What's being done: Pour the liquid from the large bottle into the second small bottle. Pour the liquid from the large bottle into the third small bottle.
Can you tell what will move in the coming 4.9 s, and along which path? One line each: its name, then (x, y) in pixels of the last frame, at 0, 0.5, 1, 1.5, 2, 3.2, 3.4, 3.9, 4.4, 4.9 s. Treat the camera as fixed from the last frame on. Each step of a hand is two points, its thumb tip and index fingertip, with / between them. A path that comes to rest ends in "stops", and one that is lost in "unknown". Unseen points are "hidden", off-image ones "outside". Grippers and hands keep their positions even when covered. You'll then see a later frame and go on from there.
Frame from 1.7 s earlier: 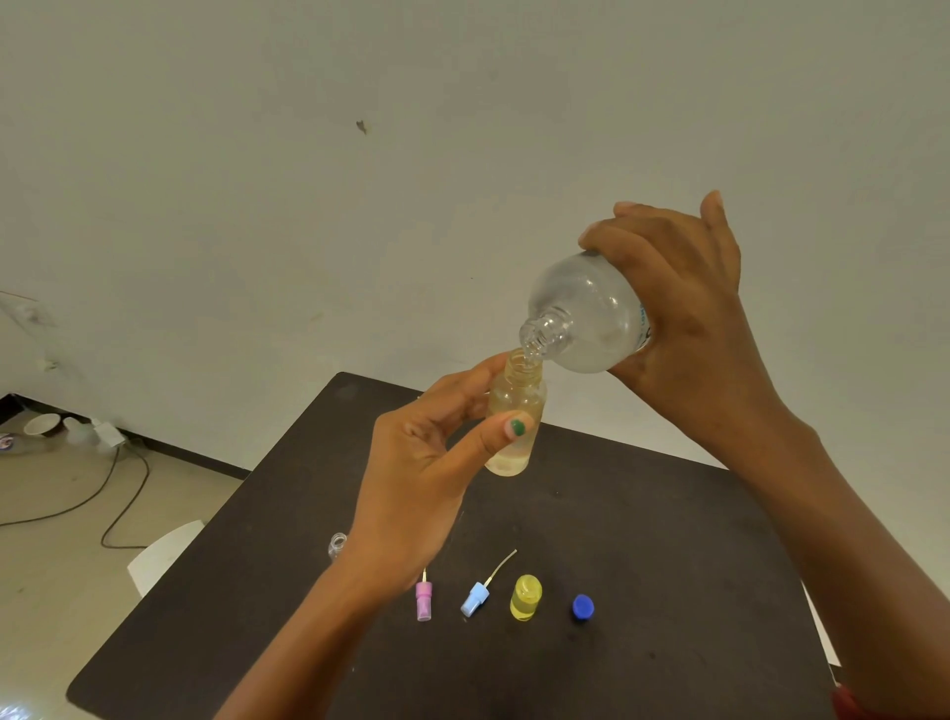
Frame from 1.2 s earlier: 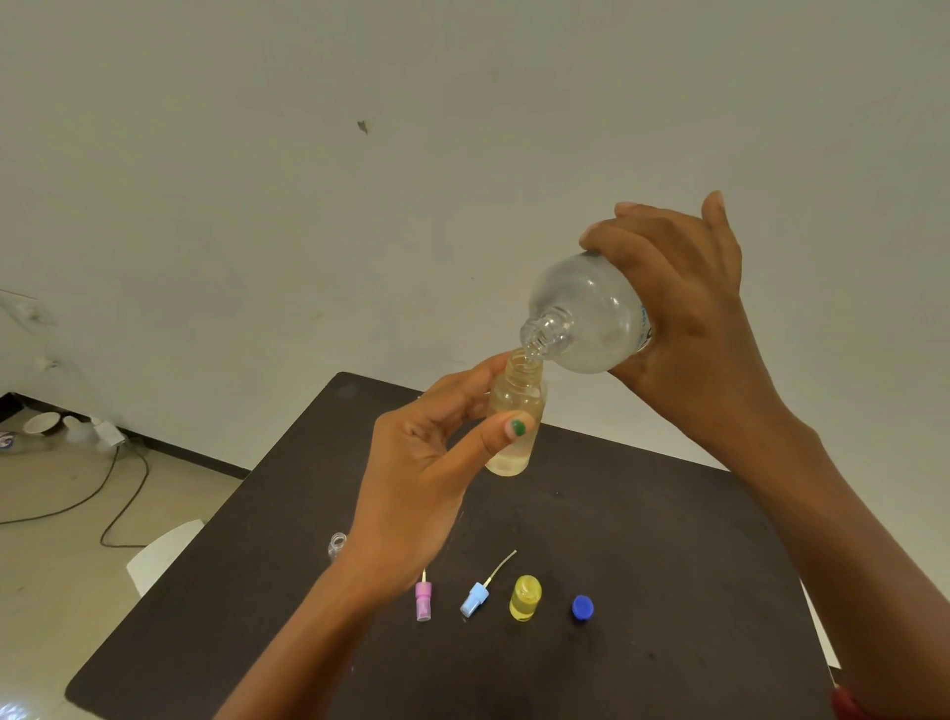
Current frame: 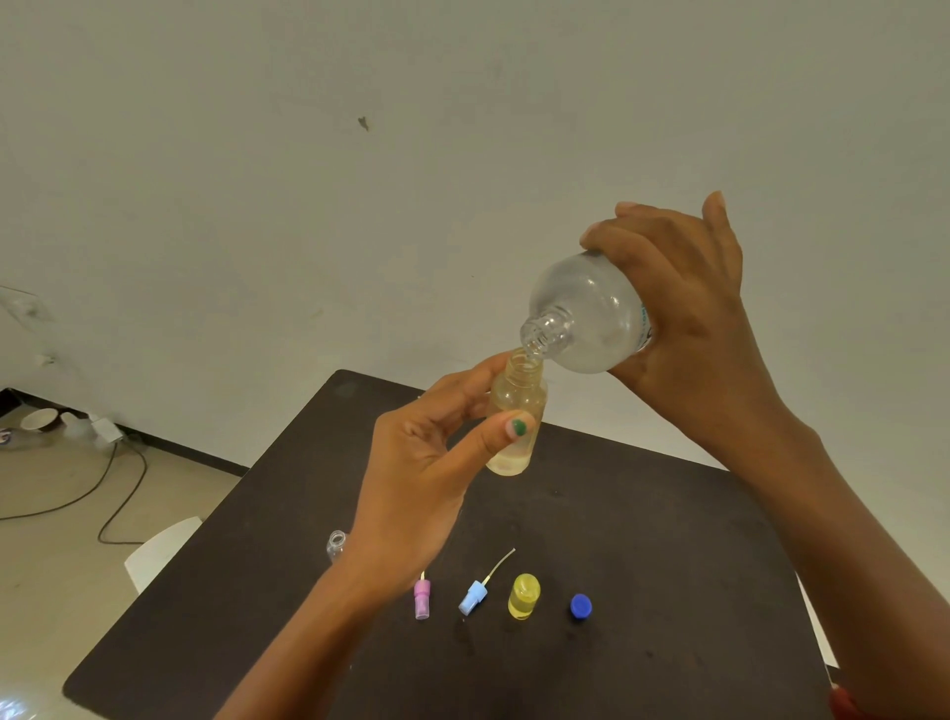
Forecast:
large clear plastic bottle: (591, 312) (592, 310) (590, 310) (589, 311) (584, 326) (576, 447) (577, 450) (578, 450) (566, 455) (490, 459)
small pale yellowish bottle: (515, 414) (517, 413) (515, 414) (515, 415) (512, 419) (471, 512) (475, 528) (471, 543) (469, 551) (469, 551)
left hand: (528, 429)/(528, 359) (529, 429)/(530, 358) (528, 430)/(526, 359) (527, 431)/(527, 362) (524, 436)/(523, 368) (480, 512)/(474, 485) (483, 535)/(478, 508) (477, 552)/(474, 525) (472, 560)/(455, 516) (345, 581)/(321, 563)
right hand: (567, 326)/(584, 248) (569, 321)/(585, 245) (566, 323)/(582, 247) (570, 326)/(583, 247) (560, 349)/(578, 267) (532, 473)/(569, 416) (534, 475)/(570, 418) (535, 475)/(572, 422) (523, 480)/(559, 425) (452, 489)/(482, 429)

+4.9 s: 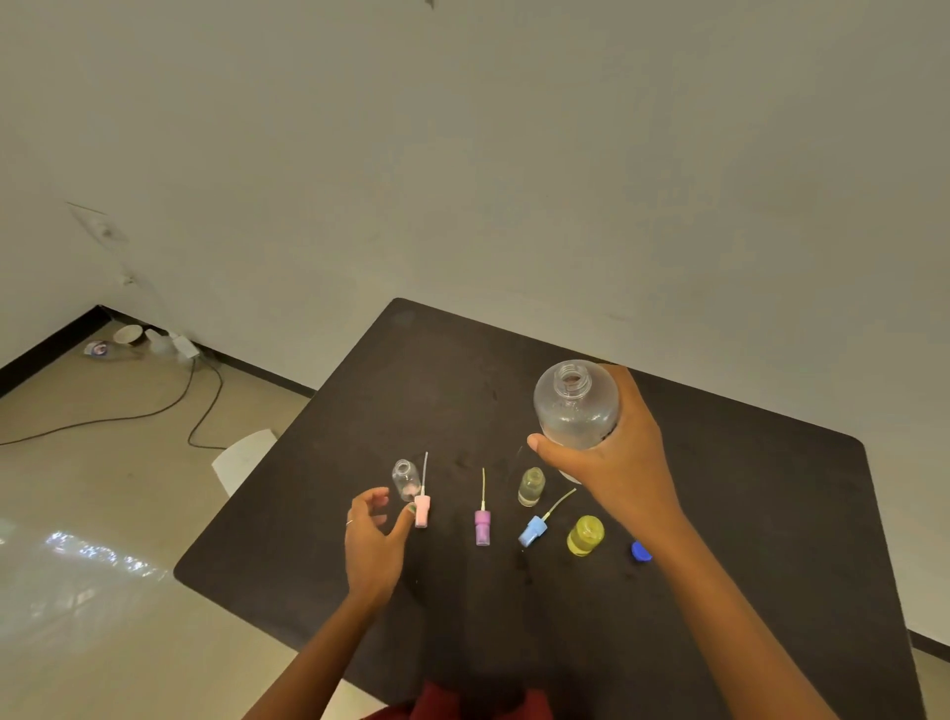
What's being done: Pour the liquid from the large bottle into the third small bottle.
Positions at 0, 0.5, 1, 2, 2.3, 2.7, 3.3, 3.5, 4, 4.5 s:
large clear plastic bottle: (576, 408) (528, 415) (515, 422) (447, 323) (447, 314) (455, 300) (462, 289) (463, 286) (459, 279) (460, 275)
small clear bottle: (407, 480) (404, 476) (397, 438) (324, 428) (334, 422) (341, 415) (355, 406) (357, 403) (361, 395) (360, 393)
left hand: (409, 508)/(387, 490) (416, 482)/(403, 461) (414, 441)/(403, 408) (343, 433)/(361, 351) (347, 427)/(378, 353) (339, 422)/(389, 339) (355, 417)/(398, 329) (360, 411)/(396, 331) (371, 400)/(401, 330) (363, 401)/(402, 330)
right hand: (530, 437)/(568, 374) (482, 442)/(520, 381) (473, 452)/(508, 393) (401, 351)/(442, 259) (423, 342)/(440, 243) (432, 328)/(441, 224) (447, 311)/(442, 211) (452, 306)/(444, 208) (446, 297)/(441, 200) (445, 286)/(442, 195)

